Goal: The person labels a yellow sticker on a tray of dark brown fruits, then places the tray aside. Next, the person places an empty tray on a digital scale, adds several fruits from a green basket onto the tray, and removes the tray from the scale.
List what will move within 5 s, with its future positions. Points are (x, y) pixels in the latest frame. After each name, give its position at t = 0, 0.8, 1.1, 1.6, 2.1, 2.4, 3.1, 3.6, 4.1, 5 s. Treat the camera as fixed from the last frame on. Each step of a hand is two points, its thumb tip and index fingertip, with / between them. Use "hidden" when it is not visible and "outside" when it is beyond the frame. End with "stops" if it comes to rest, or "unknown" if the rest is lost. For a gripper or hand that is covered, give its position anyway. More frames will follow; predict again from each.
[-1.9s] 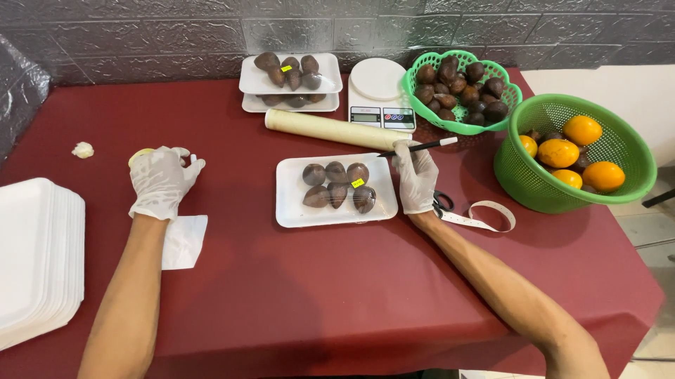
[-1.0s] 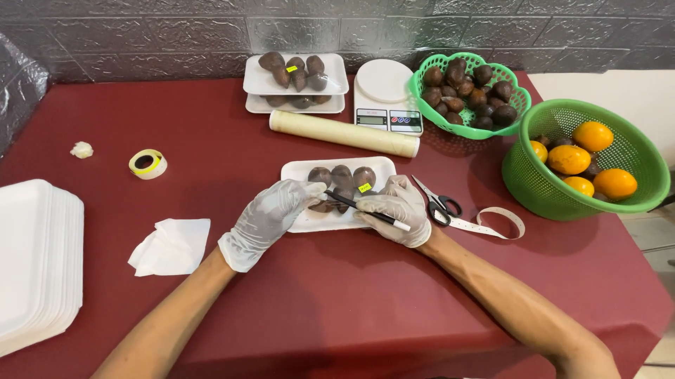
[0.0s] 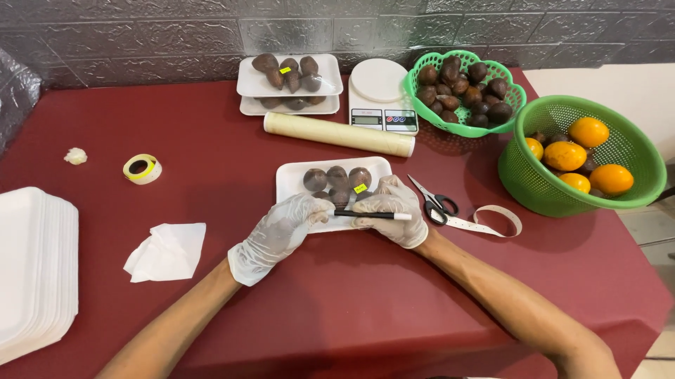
black marker pen: (365, 215) (271, 166) (274, 161) stops
left hand: (325, 213)/(330, 213) (254, 180)/(247, 177) (276, 177)/(278, 150) (287, 185)/(288, 169) (285, 186)/(289, 161) (286, 186)/(289, 161) (288, 185)/(288, 159) (288, 185)/(288, 159) (287, 185)/(287, 161) (288, 188)/(289, 166)
right hand: (349, 222)/(353, 207) (353, 223)/(346, 208) (352, 223)/(344, 212) (345, 225)/(337, 207) (339, 220)/(331, 215) (334, 224)/(319, 215) (329, 228)/(321, 215) (321, 234)/(314, 221) (321, 240)/(311, 225) (316, 246)/(311, 239)

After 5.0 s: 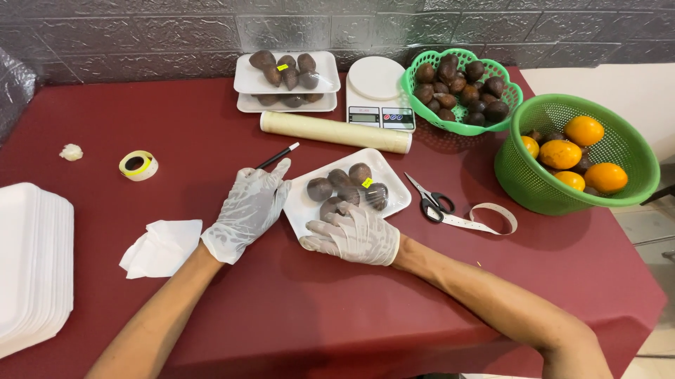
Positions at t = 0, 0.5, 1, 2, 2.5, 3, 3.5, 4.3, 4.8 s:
wrapped tray of brown fruits with yellow sticker: (344, 195) (345, 198) (343, 198) (332, 204) (330, 204) (331, 203) (333, 203) (333, 202) (320, 201)
left hand: (286, 185)/(287, 164) (287, 189)/(283, 188) (285, 187)/(287, 185) (271, 221)/(275, 221) (274, 219)/(278, 220) (277, 217)/(282, 218) (288, 221)/(293, 223) (290, 232)/(290, 246) (258, 196)/(262, 208)
right hand: (313, 244)/(309, 237) (340, 239)/(330, 201) (377, 183)/(383, 154) (376, 179)/(387, 169) (381, 175)/(385, 170) (381, 167)/(384, 162) (374, 176)/(382, 160) (371, 174)/(382, 162) (374, 166)/(375, 176)

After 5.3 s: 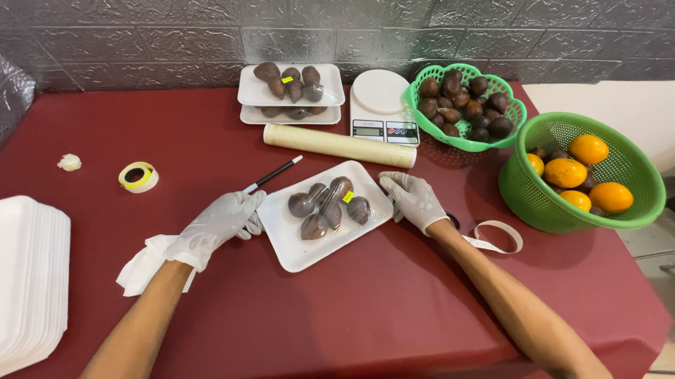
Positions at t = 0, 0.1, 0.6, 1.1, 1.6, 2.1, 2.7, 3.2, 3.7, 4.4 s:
wrapped tray of brown fruits with yellow sticker: (325, 214) (327, 210) (323, 194) (305, 184) (262, 154) (157, 105) (161, 97) (171, 97) (186, 103) (192, 104)
left hand: (262, 194)/(261, 215) (263, 187)/(265, 206) (255, 161)/(272, 177) (219, 146)/(237, 155) (186, 146)/(200, 149) (74, 98)/(89, 109) (86, 83)/(100, 92) (111, 77)/(126, 97) (130, 79)/(140, 105) (153, 79)/(139, 96)
right hand: (382, 180)/(384, 180) (381, 180)/(379, 191) (383, 183)/(380, 185) (375, 186)/(365, 183) (366, 194)/(357, 196) (359, 202)/(354, 208) (358, 202)/(356, 215) (358, 203)/(355, 212) (360, 205)/(355, 214) (357, 201)/(354, 209)

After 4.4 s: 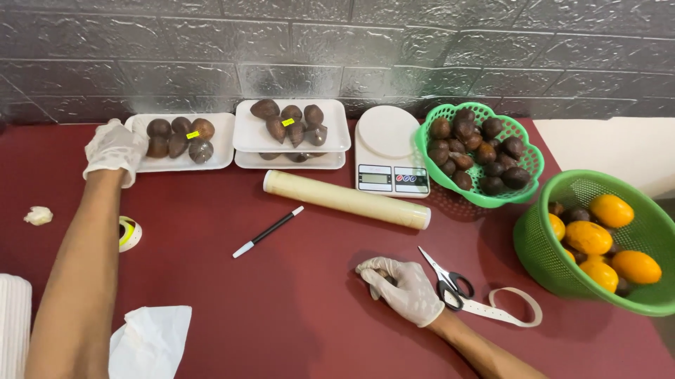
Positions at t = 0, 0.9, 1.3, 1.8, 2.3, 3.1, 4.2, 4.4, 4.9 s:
white foam tray: outside outside outside outside (63, 327) (324, 323) (334, 316) (332, 315) (315, 313)
roll of cling film: (347, 199) (347, 199) (347, 199) (347, 199) (347, 199) (357, 201) (224, 184) (208, 190) (202, 186)
left hand: (135, 117)/(119, 132) outside outside unknown
right hand: (363, 271)/(359, 276) (361, 291)/(356, 280) (370, 288)/(364, 276) (370, 279)/(367, 268) (376, 275)/(372, 256) (396, 250)/(404, 220) (237, 201)/(240, 168) (221, 201)/(225, 170) (343, 181)/(370, 168)

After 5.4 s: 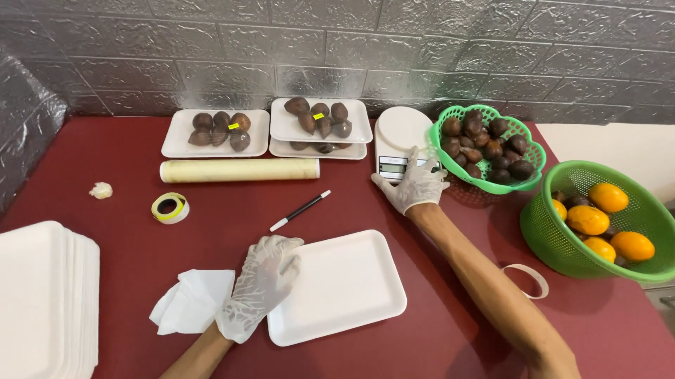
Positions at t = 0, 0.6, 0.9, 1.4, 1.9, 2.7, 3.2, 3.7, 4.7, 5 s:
white foam tray: (335, 287) (331, 281) (313, 249) (331, 246) (349, 237) (374, 201) (378, 198) stops
white digital scale: (407, 147) (404, 170) (403, 202) (385, 239) (379, 248) stops
left hand: (295, 260)/(302, 244) (292, 248)/(294, 239) (276, 236)/(278, 227) (279, 233)/(283, 219) (285, 235)/(287, 208) (298, 255)/(297, 221) (318, 269)/(316, 225) (315, 266)/(311, 219) (315, 271)/(317, 231) (314, 271)/(317, 231)
right hand: (372, 176)/(416, 147) (367, 202)/(415, 164) (369, 246)/(411, 196) (373, 285)/(398, 237) (405, 213)/(400, 216) (432, 212)/(431, 208) (406, 265)/(404, 270) (401, 267)/(406, 273) (394, 233)/(392, 220) (393, 234)/(393, 218)

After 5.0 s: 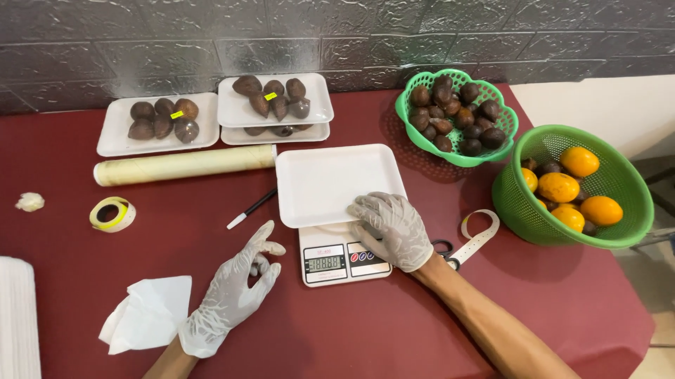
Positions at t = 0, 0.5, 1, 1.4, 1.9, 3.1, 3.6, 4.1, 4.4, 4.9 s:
dark brown pointed fruit: (443, 86) (443, 86) (441, 86) (441, 89) (439, 86) (307, 169) stops
dark brown round fruit: hidden hidden hidden hidden hidden (468, 144) (460, 142) (455, 140) (445, 133) (355, 148)
right hand: (354, 224)/(351, 208) (397, 182)/(390, 167) (446, 100)/(447, 77) (430, 105)/(439, 85) (432, 95)/(441, 82) (310, 176)/(300, 163) (392, 114)/(383, 98) (435, 146)/(454, 143) (436, 145)/(445, 137) (365, 161)/(349, 138)

